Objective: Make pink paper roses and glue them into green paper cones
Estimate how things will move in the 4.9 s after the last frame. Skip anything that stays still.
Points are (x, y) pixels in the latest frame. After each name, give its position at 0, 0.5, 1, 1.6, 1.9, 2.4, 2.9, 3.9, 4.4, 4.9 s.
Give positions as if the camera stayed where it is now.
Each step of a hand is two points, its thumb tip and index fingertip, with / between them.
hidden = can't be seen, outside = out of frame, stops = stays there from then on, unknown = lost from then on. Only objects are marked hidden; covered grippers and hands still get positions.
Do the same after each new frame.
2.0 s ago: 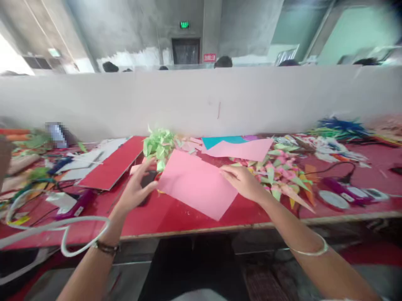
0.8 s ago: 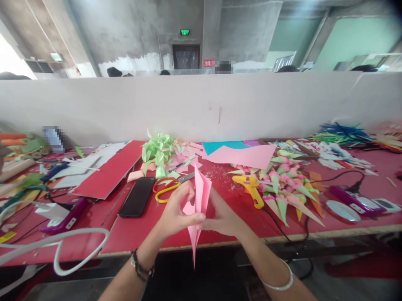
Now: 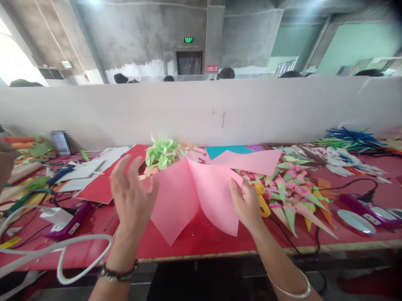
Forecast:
pink paper sheet: (200, 196) (209, 198) (207, 201) (206, 201) (215, 202) (221, 198) (224, 196) (263, 196) (235, 197) (213, 211)
pink paper half sheet: hidden hidden hidden hidden hidden (166, 204) (165, 206) (180, 195) (195, 164) (195, 164)
left hand: (152, 177)/(140, 158) (195, 159)/(187, 172) (191, 162)/(180, 171) (184, 164)/(177, 174) (160, 172)/(157, 177) (146, 179)/(141, 169) (159, 211)/(161, 214) (163, 186)/(164, 189) (189, 192)/(197, 191) (194, 214)/(196, 214)
right hand: (231, 180)/(224, 178) (237, 183)/(234, 190) (233, 184)/(233, 192) (231, 187)/(230, 196) (235, 186)/(234, 193) (239, 188)/(239, 191) (234, 201)/(230, 204) (276, 200)/(272, 196) (250, 205)/(248, 200) (228, 208)/(228, 202)

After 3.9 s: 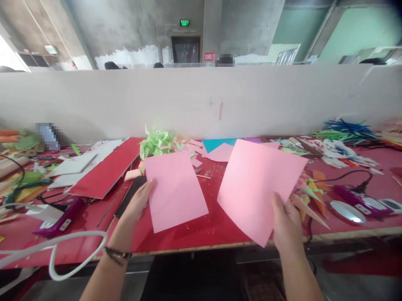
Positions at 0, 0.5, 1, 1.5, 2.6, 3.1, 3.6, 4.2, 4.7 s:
pink paper sheet: (259, 189) (231, 191) (209, 205) (209, 207) (206, 207) (208, 210) (209, 211) (208, 219) (204, 222)
pink paper half sheet: (175, 190) (191, 158) stops
left hand: (157, 181)/(158, 184) (184, 186)/(193, 186) (189, 209)/(192, 209) (191, 213)/(194, 216) (197, 197)/(192, 211) (199, 199)/(195, 212) (201, 199)/(198, 212) (200, 204)/(202, 210) (193, 202)/(196, 203)
right hand: (273, 194)/(269, 189) (246, 199)/(244, 193) (224, 201)/(224, 196) (227, 199)/(225, 193) (214, 192)/(208, 188) (214, 197)/(210, 195) (213, 199)/(210, 198) (220, 190)/(220, 198) (214, 194)/(221, 207)

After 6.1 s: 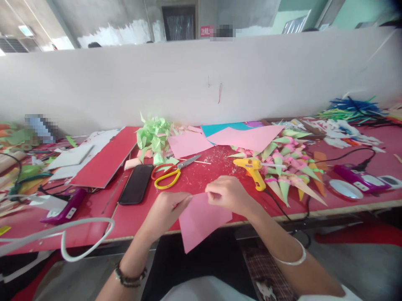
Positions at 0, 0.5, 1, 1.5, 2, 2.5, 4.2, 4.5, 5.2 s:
pink paper sheet: (202, 219) (197, 210) (202, 213) (203, 208) (198, 207) (206, 210) (198, 199) (198, 200) (197, 203)
left hand: (189, 199)/(179, 213) (185, 193)/(185, 194) (180, 188)/(179, 195) (191, 196)/(186, 201) (185, 196)/(181, 202) (185, 197)/(181, 205) (206, 212)/(193, 207) unknown
right hand: (214, 192)/(215, 199) (205, 193)/(205, 198) (205, 194)/(209, 202) (208, 193)/(211, 201) (228, 186)/(230, 194) (210, 195)/(215, 202) (196, 221)/(195, 195) (196, 226)/(194, 196) (194, 230)/(194, 203)

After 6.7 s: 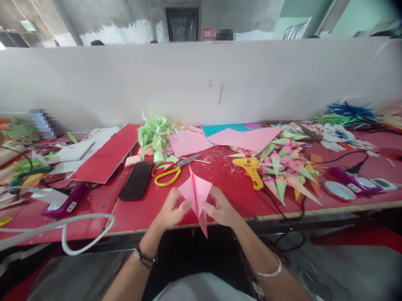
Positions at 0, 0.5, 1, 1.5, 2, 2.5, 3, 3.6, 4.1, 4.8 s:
pink paper sheet: (197, 196) (203, 187) (203, 191) (204, 194) (206, 193) (206, 194) (209, 188) (213, 183) (222, 188) (208, 195)
small pink paper piece: hidden hidden hidden hidden hidden (171, 189) (169, 187) (177, 182) (158, 167) (187, 158)
left hand: (194, 198)/(194, 203) (173, 174)/(165, 156) (192, 166)/(191, 174) (191, 166)/(188, 178) (182, 168)/(181, 169) (163, 180)/(165, 186) (163, 184)/(164, 186) (169, 184)/(167, 193) (148, 171)/(150, 177) (189, 179)/(186, 161)
right hand: (199, 202)/(192, 194) (214, 180)/(206, 173) (215, 178)/(207, 178) (213, 178)/(205, 176) (217, 177)/(211, 183) (215, 182)/(211, 183) (209, 193)/(207, 186) (218, 185)/(215, 186) (229, 188)/(230, 180) (225, 198)/(213, 193)

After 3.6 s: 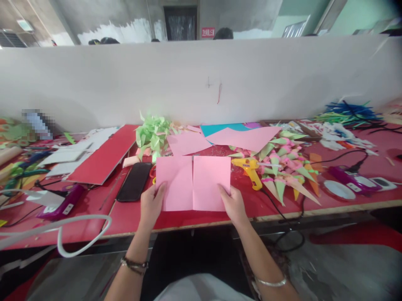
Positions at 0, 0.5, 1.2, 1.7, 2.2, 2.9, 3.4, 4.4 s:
pink paper sheet: (211, 183) (220, 189) (206, 195) (211, 198) (209, 199) (205, 195) stops
small pink paper piece: (175, 183) (156, 168) (185, 158) stops
left hand: (167, 185)/(165, 195) (145, 172)/(147, 178) (187, 179)/(184, 162) (201, 213)/(204, 188) (201, 217)/(205, 188) (201, 213)/(202, 183) (201, 212)/(202, 185) (199, 216)/(204, 191)
right hand: (216, 186)/(213, 186) (228, 188)/(229, 180) (223, 198)/(211, 193) (225, 204)/(219, 207) (218, 209)/(216, 214) (208, 193)/(214, 198) (206, 190)/(210, 195) (206, 189)/(210, 195)

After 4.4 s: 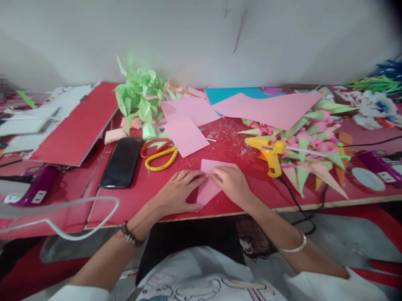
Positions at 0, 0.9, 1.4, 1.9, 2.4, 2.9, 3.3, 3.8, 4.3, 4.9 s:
pink paper sheet: (210, 181) (214, 179) (213, 179) (208, 178) (213, 188) (209, 201) (209, 202) (206, 193) (205, 190) (206, 190)
left hand: (202, 207)/(208, 178) (198, 212)/(208, 179) (195, 213)/(206, 179) (213, 220)/(218, 188) (213, 212)/(215, 201) (201, 218)/(205, 212) (194, 216)/(201, 209) (193, 209)/(188, 207) (185, 200)/(185, 188) (185, 211)/(200, 205)
right hand: (210, 174)/(215, 180) (227, 201)/(217, 196) (237, 184)/(230, 171) (216, 213)/(215, 189) (221, 214)/(215, 201) (223, 208)/(215, 204) (218, 212)/(207, 206) (211, 207)/(213, 206) (211, 195)/(219, 202) (211, 195)/(214, 194)

